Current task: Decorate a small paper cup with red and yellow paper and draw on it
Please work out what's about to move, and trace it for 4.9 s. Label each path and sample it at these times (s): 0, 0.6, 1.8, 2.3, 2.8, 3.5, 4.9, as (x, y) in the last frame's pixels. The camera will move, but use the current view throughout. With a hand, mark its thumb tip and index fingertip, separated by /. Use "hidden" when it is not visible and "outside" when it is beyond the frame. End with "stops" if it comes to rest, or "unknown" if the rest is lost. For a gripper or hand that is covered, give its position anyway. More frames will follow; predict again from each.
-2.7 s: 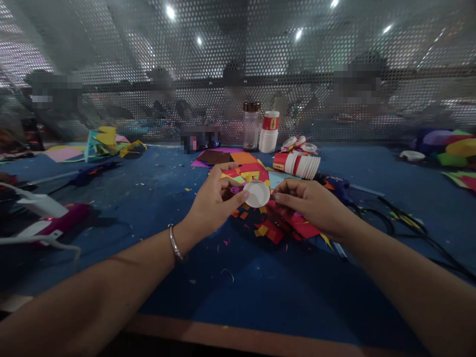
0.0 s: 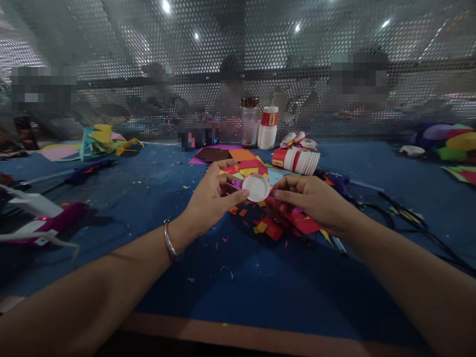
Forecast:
left hand: (256, 195)/(237, 165) (255, 195)/(238, 165) (255, 196)/(238, 165) (256, 196)/(240, 165) (253, 187)/(238, 167) (254, 195)/(238, 169) (252, 197)/(256, 184)

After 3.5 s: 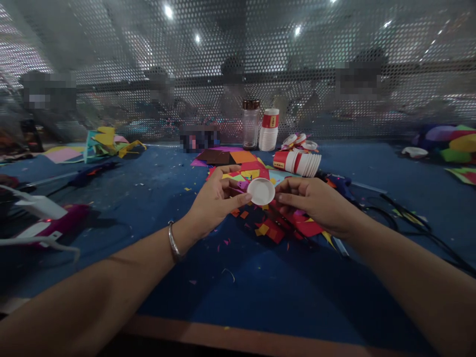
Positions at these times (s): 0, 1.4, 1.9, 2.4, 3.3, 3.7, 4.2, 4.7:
small white paper cup base with yellow tabs: (261, 191) hidden hidden (287, 177) (259, 238) (261, 241) (260, 250) (260, 255)
clear pen with black end: (339, 246) (339, 246) (339, 246) (339, 246) (339, 246) (339, 246) (351, 243) (376, 237)
left hand: (255, 198)/(240, 171) (254, 200)/(258, 187) (254, 197)/(258, 183) (241, 175)/(234, 160) (262, 257)/(254, 227) (257, 254)/(256, 233) (253, 265)/(268, 246) (278, 244)/(286, 211)

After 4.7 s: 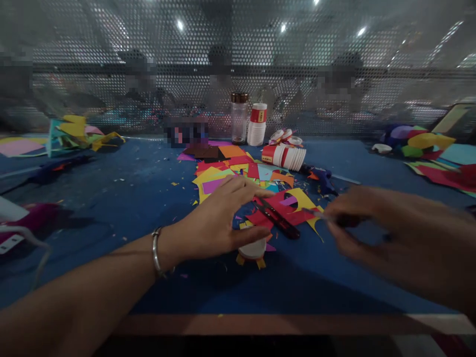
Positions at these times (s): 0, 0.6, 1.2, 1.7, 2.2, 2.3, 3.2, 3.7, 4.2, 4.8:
clear pen with black end: (353, 219) (291, 187) (294, 214) (292, 217) (295, 217) (295, 218) (295, 223) (297, 224) (302, 224) (304, 218)
left hand: (269, 231)/(276, 200) (257, 197)/(253, 196) (244, 263)/(254, 222) (245, 260)/(254, 229) (247, 260)/(251, 230) (247, 260)/(251, 230) (247, 257)/(252, 232) (248, 260)/(252, 232) stops
right hand: (336, 217)/(327, 224) (269, 190)/(267, 193) (272, 214)/(275, 221) (270, 214)/(271, 223) (270, 215)/(271, 225) (270, 216)/(271, 226) (271, 218)/(271, 228) (271, 220)/(272, 233) (275, 220)/(278, 234) (280, 211)/(282, 226)

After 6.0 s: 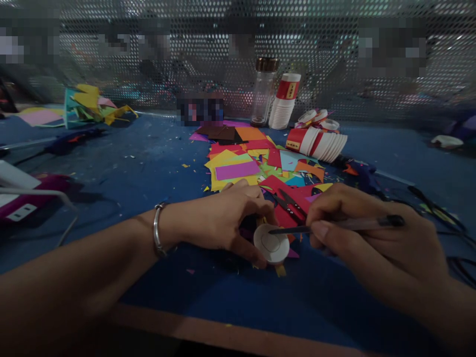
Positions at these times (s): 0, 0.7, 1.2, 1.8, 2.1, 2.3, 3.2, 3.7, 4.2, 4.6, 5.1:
clear pen with black end: (336, 226) (332, 230) (334, 236) (343, 240) (351, 242) (354, 242) (343, 237) (351, 241) (340, 233) (338, 232) (349, 237)
right hand: (315, 219)/(315, 237) (310, 225)/(309, 242) (311, 229)/(306, 244) (318, 232)/(317, 251) (324, 236)/(325, 258) (326, 235)/(326, 256) (321, 230)/(322, 250) (330, 233)/(329, 255) (316, 224)/(315, 243) (314, 227)/(314, 244) (323, 229)/(325, 250)

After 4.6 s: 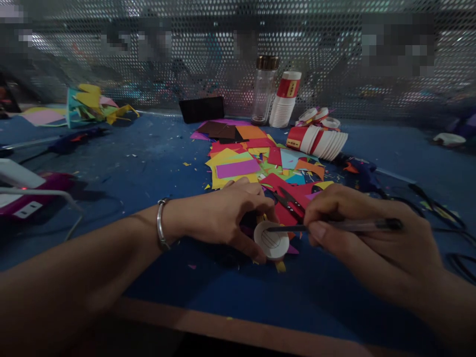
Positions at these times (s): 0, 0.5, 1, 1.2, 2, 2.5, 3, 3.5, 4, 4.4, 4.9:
clear pen with black end: (334, 226) (344, 231) (348, 228) (338, 228) (346, 230) (353, 232) (340, 234) (335, 228) (339, 226) (337, 234) (339, 226)
right hand: (311, 222)/(311, 238) (320, 224)/(321, 243) (321, 222)/(322, 240) (313, 223)/(313, 239) (322, 225)/(323, 243) (326, 226)/(326, 244) (317, 229)/(315, 245) (313, 225)/(312, 239) (315, 222)/(314, 237) (314, 234)/(312, 247) (316, 222)/(318, 238)

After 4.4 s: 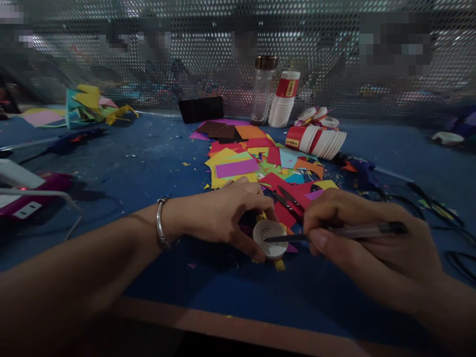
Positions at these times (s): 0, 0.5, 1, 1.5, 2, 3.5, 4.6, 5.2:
clear pen with black end: (335, 233) (337, 225) (342, 227) (338, 234) (344, 227) (344, 230) (339, 221) (338, 221)
right hand: (313, 233)/(310, 246) (315, 221)/(317, 237) (317, 222)/(318, 239) (315, 231)/(314, 248) (320, 221)/(322, 240) (319, 226)/(323, 244) (316, 218)/(316, 233) (315, 220)/(316, 231)

